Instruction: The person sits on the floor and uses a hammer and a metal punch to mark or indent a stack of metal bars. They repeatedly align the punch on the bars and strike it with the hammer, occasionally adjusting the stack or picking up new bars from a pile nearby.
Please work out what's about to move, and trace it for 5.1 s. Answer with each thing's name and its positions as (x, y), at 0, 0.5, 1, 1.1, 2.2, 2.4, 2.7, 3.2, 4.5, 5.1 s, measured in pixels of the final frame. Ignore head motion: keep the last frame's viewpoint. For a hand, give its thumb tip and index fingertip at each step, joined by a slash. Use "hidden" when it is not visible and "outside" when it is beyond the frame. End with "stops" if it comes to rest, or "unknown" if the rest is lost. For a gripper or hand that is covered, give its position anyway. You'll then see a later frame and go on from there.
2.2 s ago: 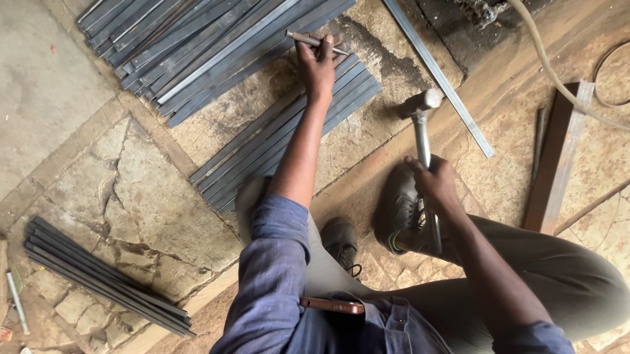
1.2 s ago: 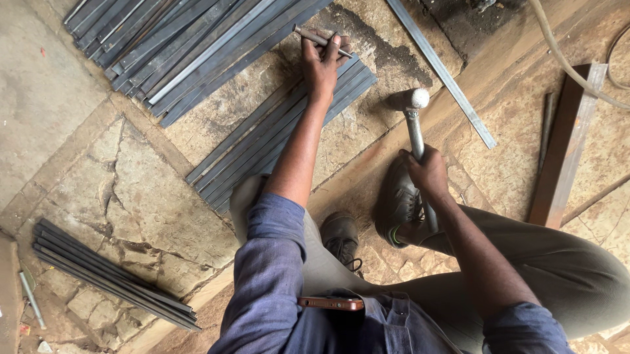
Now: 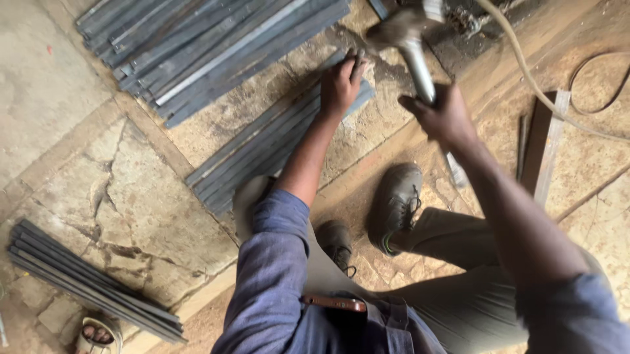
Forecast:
steel hammer with metal handle: (425, 87) (420, 149) (420, 151) (420, 151) (425, 137) (522, 111) (510, 72) (424, 151) (407, 145) (406, 145)
small metal punch: (357, 65) (330, 58) (333, 58) (331, 59) (352, 61) (360, 67) (368, 70) (324, 56) (336, 65) (336, 65)
left hand: (364, 62)/(363, 62) (341, 54)/(337, 54) (343, 58)/(339, 53) (343, 57)/(338, 52) (360, 64)/(354, 63) (368, 66)/(362, 66) (373, 68)/(371, 65) (336, 53)/(333, 52) (347, 64)/(343, 62) (347, 65)/(344, 61)
right hand: (408, 100)/(420, 100) (407, 150)/(415, 161) (409, 155)/(417, 158) (409, 155)/(417, 157) (418, 136)/(417, 143) (504, 116)/(489, 110) (474, 83)/(465, 80) (406, 150)/(413, 163) (404, 131)/(391, 152) (404, 133)/(390, 153)

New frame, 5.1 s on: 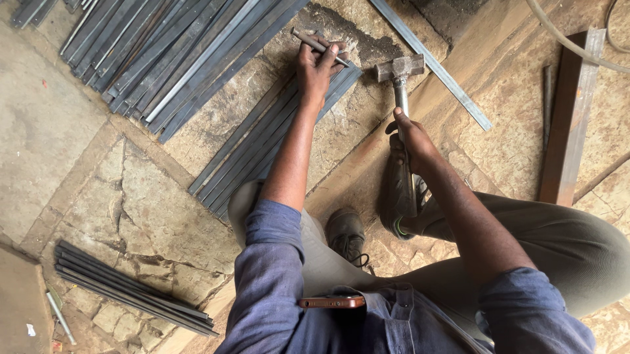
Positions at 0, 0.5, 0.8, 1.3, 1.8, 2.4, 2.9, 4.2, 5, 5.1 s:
steel hammer with metal handle: (404, 123) (418, 97) (556, 97) (392, 117) (384, 133) (392, 131) (392, 132) (416, 70) (402, 121) (395, 126)
small metal punch: (320, 48) (344, 48) (356, 50) (342, 33) (321, 39) (330, 45) (329, 46) (361, 52) (211, 137) (197, 156)
left hand: (331, 46)/(328, 42) (351, 50)/(349, 44) (362, 49)/(365, 45) (354, 41)/(352, 39) (333, 38)/(329, 34) (341, 46)/(336, 39) (340, 47)/(337, 41) (365, 53)/(370, 52) (196, 116)/(204, 116) (177, 139)/(189, 143)
right hand: (400, 110)/(388, 133) (419, 96)/(408, 117) (611, 106)/(534, 73) (383, 133)/(396, 138) (374, 124)/(380, 149) (399, 114)/(389, 146) (399, 116)/(389, 148) (404, 95)/(422, 96) (388, 134)/(401, 138) (379, 138)/(392, 141)

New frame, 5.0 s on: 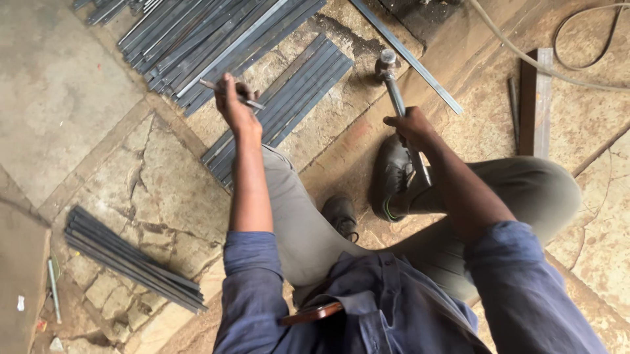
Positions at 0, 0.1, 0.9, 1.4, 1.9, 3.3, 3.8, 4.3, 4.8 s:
steel hammer with metal handle: (400, 110) (393, 114) (332, 176) (334, 156) (311, 173) (325, 176) (332, 174) (360, 115) (451, 42)
small metal punch: (232, 94) (217, 108) (215, 173) (133, 249) (176, 227) (267, 140) stops
left hand: (224, 71)/(229, 75) (204, 87)/(213, 95) (227, 177)/(230, 181) (141, 238)/(145, 242) (184, 214)/(181, 216) (294, 154)/(269, 123) (293, 153)/(276, 126) stops
right hand: (386, 120)/(397, 126) (378, 124)/(389, 128) (316, 176)/(322, 182) (321, 147)/(323, 150) (300, 173)/(297, 174) (312, 184)/(313, 187) (325, 171)/(329, 170) (361, 100)/(357, 102) (453, 49)/(429, 33)

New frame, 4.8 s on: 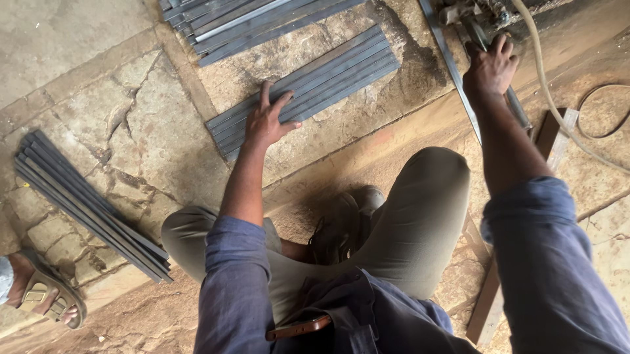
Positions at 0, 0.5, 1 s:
single flat steel bar: (453, 69) (452, 69) (416, 82)
right hand: (488, 69)/(469, 44) (456, 95)/(465, 83) (435, 119)/(437, 117)

